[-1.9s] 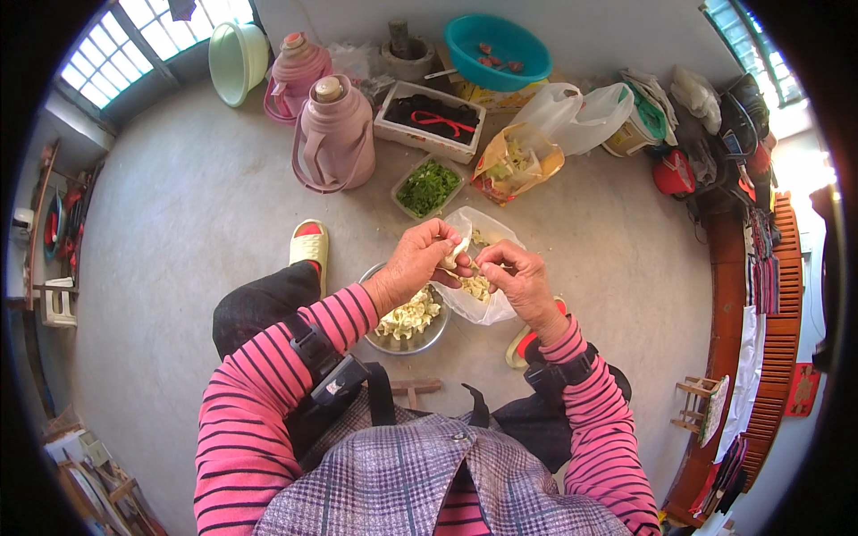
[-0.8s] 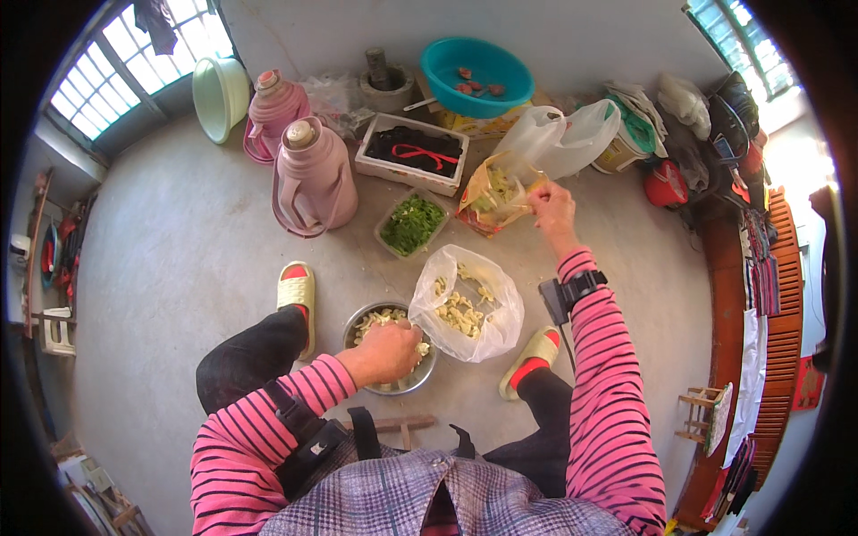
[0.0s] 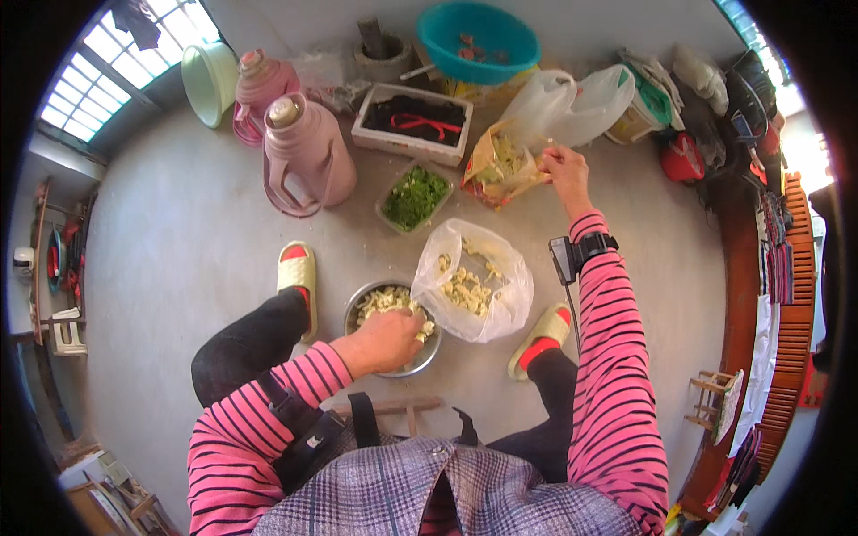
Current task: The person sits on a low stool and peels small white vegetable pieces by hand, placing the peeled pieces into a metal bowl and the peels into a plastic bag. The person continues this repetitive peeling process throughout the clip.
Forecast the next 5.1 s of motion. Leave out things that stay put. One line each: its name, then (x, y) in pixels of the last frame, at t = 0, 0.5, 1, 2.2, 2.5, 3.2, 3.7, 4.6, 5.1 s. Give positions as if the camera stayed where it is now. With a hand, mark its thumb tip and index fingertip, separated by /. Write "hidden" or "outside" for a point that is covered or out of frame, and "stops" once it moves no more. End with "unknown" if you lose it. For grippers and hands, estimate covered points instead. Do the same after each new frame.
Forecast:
white cauliflower floret: hidden hidden hidden hidden hidden (480, 279) (454, 273) (469, 281) (463, 278)
left hand: (417, 345)/(411, 331) (416, 355)/(409, 339) (416, 360)/(411, 344) (414, 357)/(411, 341) (413, 364)/(410, 345) (423, 340)/(417, 322) (450, 279)/(449, 269) (460, 289)/(459, 277) (458, 276)/(462, 274)
right hand: (544, 158)/(542, 155) (491, 278)/(489, 278) (470, 306)/(466, 301) (476, 284)/(472, 280) (459, 286)/(458, 279) (487, 268)/(477, 272) (472, 278)/(469, 277) (478, 285)/(480, 276) (480, 291)/(472, 273)

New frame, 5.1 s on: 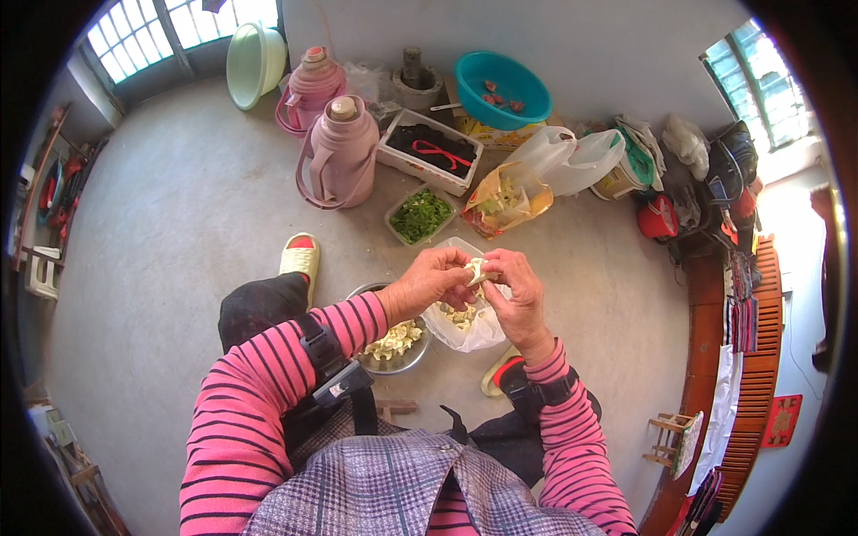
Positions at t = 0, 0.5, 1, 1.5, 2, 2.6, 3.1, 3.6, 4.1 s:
white cauliflower floret: (476, 271) (478, 272) (477, 271) (475, 273) (475, 275) (477, 278) (484, 272) (490, 267) (497, 259)
left hand: (472, 268)/(473, 270) (470, 275)/(474, 262) (475, 280)/(477, 267) (474, 282)/(475, 273) (475, 281)/(470, 277) (478, 279)/(474, 279) (480, 274)/(476, 275) (477, 267)/(478, 266) (477, 255)/(480, 252)
right hand: (488, 283)/(486, 265) (486, 280)/(486, 260) (481, 280)/(481, 265) (477, 284)/(477, 268) (477, 285)/(476, 269) (478, 287)/(478, 272) (479, 280)/(483, 266) (485, 275)/(490, 259) (495, 264)/(499, 248)

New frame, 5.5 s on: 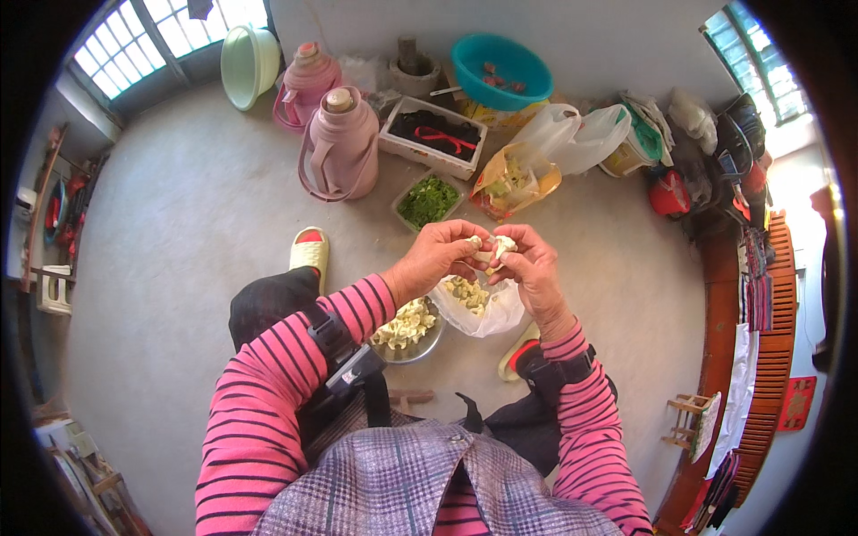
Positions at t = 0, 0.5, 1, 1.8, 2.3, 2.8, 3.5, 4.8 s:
white cauliflower floret: (503, 247) (496, 253) (491, 258) (477, 262) (475, 266) (476, 268) (468, 263) hidden
left hand: (476, 245)/(487, 237) (439, 285)/(442, 283) (426, 304)/(424, 301) (471, 256)/(478, 256) (470, 261)/(478, 258) (471, 271)/(477, 263) (463, 260)/(466, 261) (422, 309)/(412, 298)
right hand: (505, 249)/(498, 232) (494, 260)/(489, 245) (490, 268)/(486, 251) (478, 276)/(478, 257) (482, 272)/(478, 259) (480, 273)/(482, 266) (489, 265)/(487, 261) (490, 303)/(486, 298)

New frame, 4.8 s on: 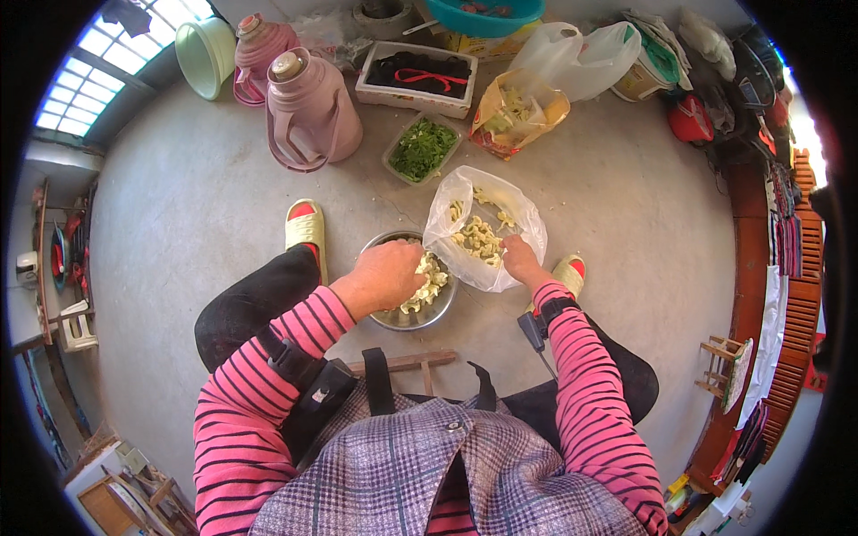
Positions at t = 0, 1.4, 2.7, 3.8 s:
pale cauliflower piece with long stem: hidden (488, 212) (477, 225) (477, 228)
left hand: (421, 278)/(410, 267) (435, 269)/(423, 256) (468, 239)/(462, 238) (462, 205)/(475, 223)
right hand: (506, 252)/(502, 246) (504, 217)/(493, 219) (493, 225)/(490, 218) (500, 221)/(495, 219)

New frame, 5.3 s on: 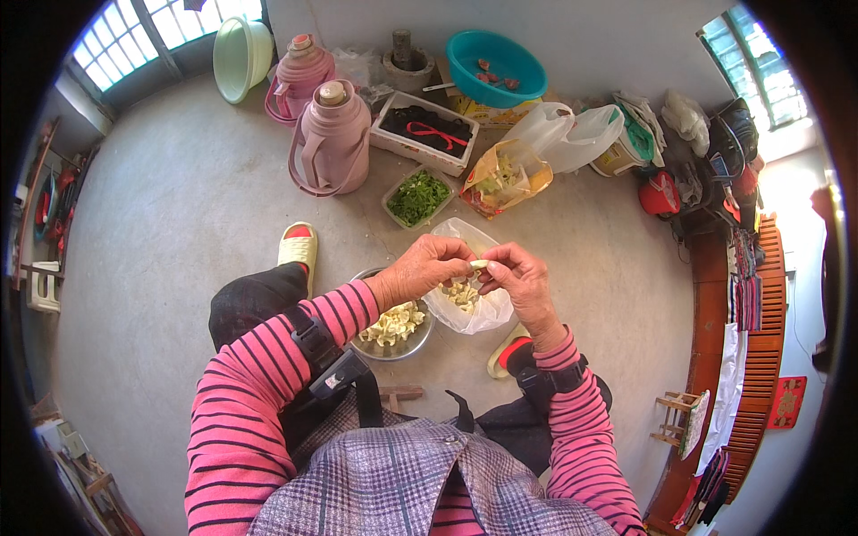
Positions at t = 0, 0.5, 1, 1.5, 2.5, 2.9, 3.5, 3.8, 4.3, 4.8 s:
pale cauliflower piece with long stem: (477, 264) (478, 271) (473, 281) (478, 262) (465, 266) (470, 269) (476, 270) (479, 270) (478, 264) (474, 259)
left hand: (468, 268)/(474, 271) (469, 273)/(469, 277) (465, 283)/(461, 287) (466, 262)/(467, 271) (461, 276)/(462, 266) (463, 276)/(459, 275) (477, 274)/(473, 281) (476, 271)/(473, 284) (478, 272)/(479, 280) (468, 266)/(465, 269)
right hand: (491, 262)/(484, 258) (487, 269)/(480, 267) (479, 282)/(475, 284) (487, 267)/(482, 259) (476, 276)/(478, 268) (474, 274)/(478, 273) (483, 266)/(486, 282) (488, 261)/(484, 286) (494, 253)/(493, 279) (488, 265)/(488, 248)

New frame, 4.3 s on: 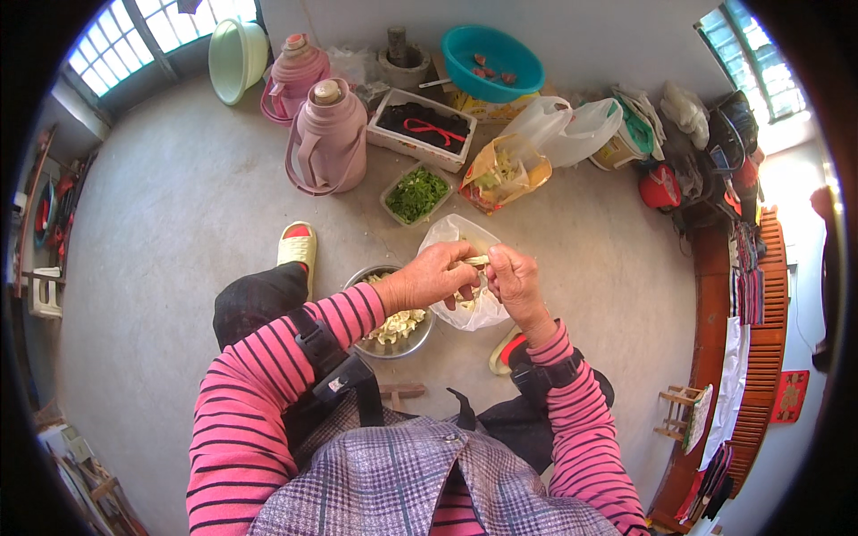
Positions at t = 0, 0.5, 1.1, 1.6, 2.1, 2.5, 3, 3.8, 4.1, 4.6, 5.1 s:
pale cauliflower piece with long stem: (476, 260) (472, 256) (467, 254) (474, 257) (473, 257) (474, 262) (470, 249) (468, 242) (470, 246) (472, 245) (478, 252)
left hand: (476, 268)/(477, 276) (466, 262)/(463, 265) (458, 259)/(458, 249) (461, 261)/(461, 263) (463, 260)/(464, 264) (462, 265)/(460, 262) (459, 257)/(458, 252) (459, 249)/(458, 246) (460, 253)/(459, 250) (461, 254)/(461, 250) (468, 258)/(467, 253)
right hand: (492, 249)/(491, 275) (486, 261)/(485, 244) (491, 271)/(484, 256) (490, 264)/(488, 254) (498, 249)/(491, 249) (491, 253)/(486, 254) (490, 250)/(484, 253) (506, 223)/(498, 227) (545, 162)/(543, 156) (530, 196)/(522, 193) (491, 252)/(491, 251)

